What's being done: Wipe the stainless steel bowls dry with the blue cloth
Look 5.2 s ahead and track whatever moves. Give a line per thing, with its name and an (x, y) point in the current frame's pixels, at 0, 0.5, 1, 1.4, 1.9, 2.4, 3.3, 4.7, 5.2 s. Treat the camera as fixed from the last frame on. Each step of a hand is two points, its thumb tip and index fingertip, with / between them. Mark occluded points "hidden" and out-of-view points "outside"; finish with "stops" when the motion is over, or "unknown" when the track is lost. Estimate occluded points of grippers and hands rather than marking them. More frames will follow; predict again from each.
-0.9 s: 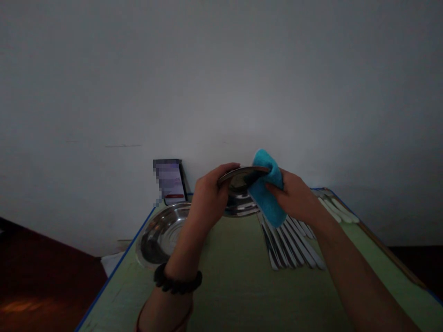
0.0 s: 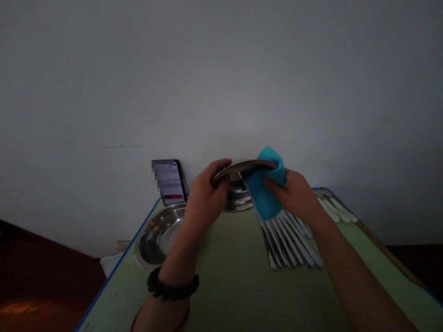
stainless steel bowl: (241, 184) (233, 168) (240, 161) (240, 165) (237, 168) (233, 172) (231, 172) (242, 170) (232, 181)
blue cloth: (266, 184) (263, 180) (272, 166) (271, 167) (278, 169) (242, 190) (235, 183) (255, 188) (266, 184)
left hand: (228, 176)/(233, 163) (216, 166)/(216, 160) (206, 155)/(221, 159) (218, 168)/(224, 168) (212, 168)/(219, 162) (232, 164)/(238, 175) (227, 168)/(233, 171) (242, 169)/(241, 201) (200, 169)/(215, 169)
right hand: (266, 179)/(265, 179) (263, 175)/(264, 174) (274, 169)/(275, 154) (280, 177)/(270, 149) (283, 176)/(268, 162) (237, 194)/(252, 152) (234, 194)/(240, 160) (248, 186)/(259, 153) (273, 162)/(264, 151)

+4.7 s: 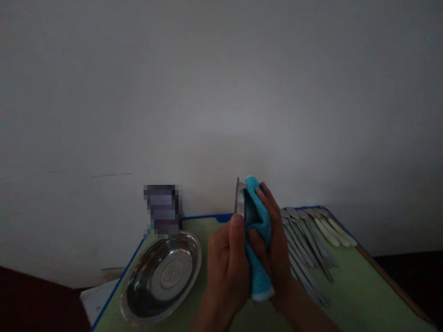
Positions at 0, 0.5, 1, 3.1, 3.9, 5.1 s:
stainless steel bowl: (243, 214) (232, 219) (229, 206) (230, 214) (238, 225) (246, 235)
blue cloth: (258, 235) (268, 225) (254, 227) hidden (273, 237) (265, 234)
left hand: (243, 215)/(244, 251) (198, 209)/(214, 205) (209, 203)/(228, 193) (235, 220)/(243, 197) (209, 199)/(235, 190) (230, 208)/(234, 249)
right hand: (250, 232)/(259, 193) (274, 202)/(263, 185) (238, 241)/(257, 185) unknown

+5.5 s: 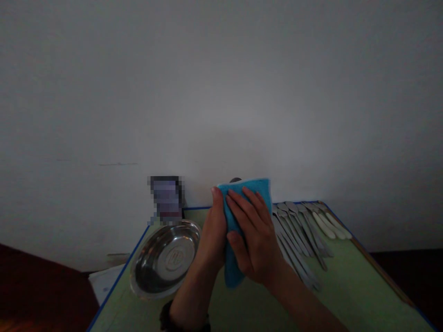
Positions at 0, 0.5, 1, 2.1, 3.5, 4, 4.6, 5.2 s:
stainless steel bowl: (235, 207) (229, 198) (243, 206) (244, 205) (248, 222) (250, 231) (238, 219) (236, 229)
blue cloth: (244, 224) (248, 215) (270, 213) (276, 202) (269, 206) (266, 209) (260, 206) (269, 234)
left hand: (219, 190)/(236, 198) (209, 190)/(225, 186) (235, 195)/(240, 212) (231, 228)/(252, 231) (233, 204)/(239, 186) (240, 205)/(245, 198) (223, 197)/(225, 191) (221, 204)/(224, 198)
right hand: (233, 232)/(229, 199) (240, 223)/(242, 196) (272, 190)/(263, 182) (274, 199)/(264, 191) (273, 212)/(263, 199) (261, 205)/(262, 198) (255, 208)/(273, 175) (279, 251)/(259, 242)

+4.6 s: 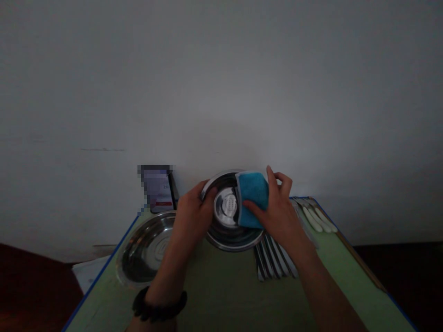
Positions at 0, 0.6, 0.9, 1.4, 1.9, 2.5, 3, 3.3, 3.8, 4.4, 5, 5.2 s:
stainless steel bowl: (232, 210) (229, 220) (236, 235) (234, 223) (241, 221) (240, 210) (237, 221) (233, 231) (224, 250) (225, 260) stops
blue cloth: (253, 199) (261, 226) (275, 198) (246, 211) (251, 209) (252, 213) (255, 214) (252, 224) (253, 234) (260, 215) (232, 203) (228, 205)
left hand: (217, 189)/(219, 183) (214, 196)/(217, 190) (221, 202)/(226, 203) (215, 193)/(219, 192) (224, 193)/(227, 193) (220, 189)/(221, 185) (220, 194)/(222, 191) (217, 201)/(222, 201) (216, 218)/(220, 214) (228, 199)/(238, 196) (207, 181)/(202, 175) (210, 182)/(204, 172)
right hand: (248, 201)/(268, 169) (270, 242)/(252, 234) (278, 191)/(267, 173) (252, 199)/(254, 183) (254, 200)/(259, 188) (257, 204)/(266, 203) (260, 200)/(265, 176) (261, 203)/(261, 193) (260, 212)/(265, 214) (274, 202)/(280, 199) (305, 178)/(269, 171) (272, 206)/(266, 168)

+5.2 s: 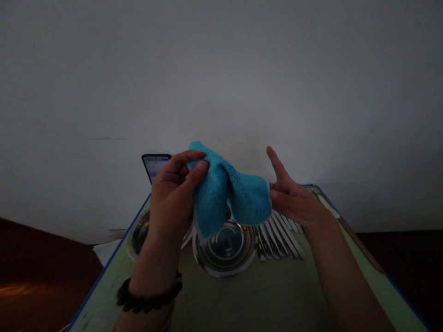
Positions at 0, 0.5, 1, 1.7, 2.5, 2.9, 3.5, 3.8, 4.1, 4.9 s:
blue cloth: (227, 189) (239, 193) (239, 196) (248, 200) (241, 194) (234, 193) (234, 192) (238, 195) (242, 183) (298, 182)
left hand: (208, 167)/(202, 156) (214, 184)/(214, 169) (217, 185)/(214, 172) (218, 175)/(217, 179) (215, 174)/(214, 173) (211, 168)/(212, 167) (209, 165)/(209, 164) (212, 170)/(213, 168) (215, 184)/(213, 167) (223, 212)/(220, 209)
right hand: (272, 190)/(267, 153) (274, 186)/(271, 159) (270, 194)/(263, 177) (271, 173)/(265, 171) (272, 174)/(270, 174) unknown

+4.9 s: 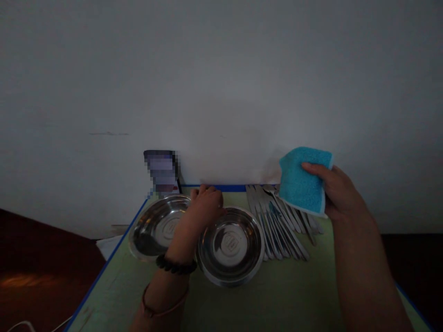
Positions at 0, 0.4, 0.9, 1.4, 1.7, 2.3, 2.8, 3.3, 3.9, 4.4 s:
stainless steel bowl: (230, 245) (233, 244) (255, 212) (255, 209) (245, 237) (246, 165) (249, 208) (249, 179) (262, 202) (265, 207)
blue cloth: (305, 181) (299, 179) (271, 177) (257, 180) (246, 200) (250, 183) (266, 190) (270, 176) (283, 182) (280, 176)
left hand: (226, 210)/(222, 207) (235, 205)/(234, 207) (229, 188)/(226, 194) (229, 183)/(225, 190) (241, 203)/(239, 206) (222, 166)/(220, 173) (241, 194)/(259, 181) (229, 166)/(230, 145) (261, 197)/(279, 174) (255, 184)/(268, 166)
right hand: (299, 163)/(299, 160) (303, 160)/(302, 159) (268, 186)/(269, 185) (258, 192)/(255, 162) (246, 203)/(244, 188) (254, 174)/(250, 172) (269, 187)/(257, 180) (273, 162)/(271, 159) (277, 177)/(271, 163) (278, 173)/(275, 161)

